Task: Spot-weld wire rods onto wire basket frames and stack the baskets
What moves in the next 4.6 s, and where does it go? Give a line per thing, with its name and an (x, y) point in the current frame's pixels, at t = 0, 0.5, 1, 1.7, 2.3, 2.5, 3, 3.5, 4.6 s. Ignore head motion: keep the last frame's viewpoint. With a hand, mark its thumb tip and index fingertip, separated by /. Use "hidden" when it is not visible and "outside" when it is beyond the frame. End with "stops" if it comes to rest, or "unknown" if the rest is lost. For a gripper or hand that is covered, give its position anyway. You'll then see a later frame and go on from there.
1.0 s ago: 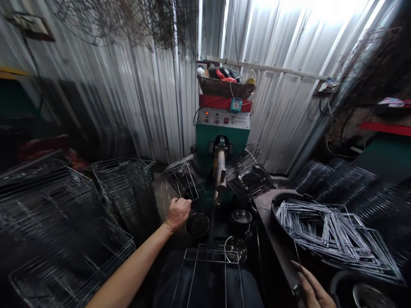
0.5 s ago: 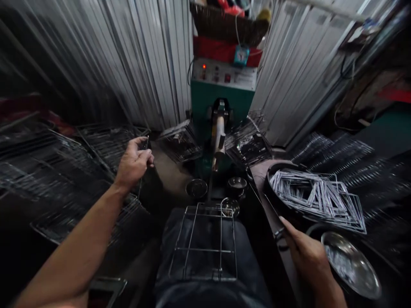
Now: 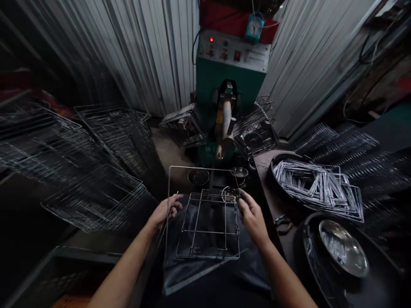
flat rectangular wire frame with cross rods: (201, 216) (210, 224) (209, 224) (210, 227) (194, 192) (201, 189) (212, 208) (213, 211) (211, 223)
left hand: (177, 194)/(183, 197) (190, 208)/(189, 198) (190, 208)/(190, 200) (184, 211)/(175, 195) (154, 182)/(157, 171) (168, 196)/(166, 180) (176, 182)/(189, 183) (194, 198)/(192, 194) (191, 212)/(192, 205)
right hand: (242, 199)/(239, 186) (240, 216)/(236, 205) (238, 220)/(234, 208) (238, 224)/(237, 211) (212, 217)/(205, 210) (224, 209)/(219, 209) (242, 208)/(239, 202) (241, 205)/(241, 194) (236, 214)/(235, 201)

